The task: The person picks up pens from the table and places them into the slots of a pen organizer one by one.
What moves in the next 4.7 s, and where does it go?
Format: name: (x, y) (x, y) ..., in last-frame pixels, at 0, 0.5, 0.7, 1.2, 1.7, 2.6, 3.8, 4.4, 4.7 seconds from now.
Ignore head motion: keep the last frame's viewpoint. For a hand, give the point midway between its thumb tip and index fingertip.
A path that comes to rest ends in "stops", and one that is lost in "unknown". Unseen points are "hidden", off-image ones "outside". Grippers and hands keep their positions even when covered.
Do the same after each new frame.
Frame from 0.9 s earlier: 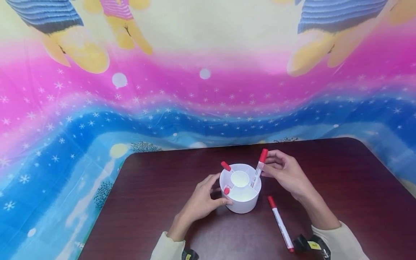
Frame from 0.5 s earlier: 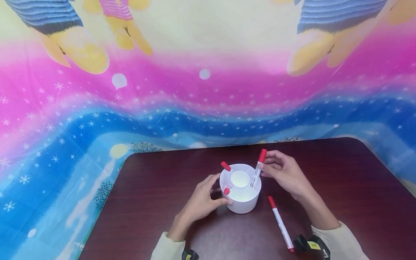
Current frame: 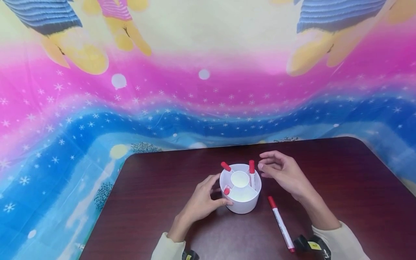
white marker with red cap: (281, 224) (281, 224) (281, 224) (281, 224) (281, 224) (281, 224) (283, 213) (281, 188) (277, 181)
right hand: (261, 161) (268, 163) (273, 168) (280, 183) (283, 199) (278, 210) (278, 201) (280, 175) (276, 168)

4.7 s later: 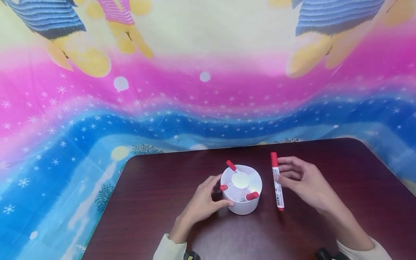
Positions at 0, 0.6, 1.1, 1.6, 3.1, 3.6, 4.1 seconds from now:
white marker with red cap: (278, 181) (272, 170) (272, 164) (270, 163) (260, 168) (258, 168) (255, 169)
right hand: (277, 168) (274, 157) (278, 154) (274, 155) (264, 159) (262, 161) (260, 162)

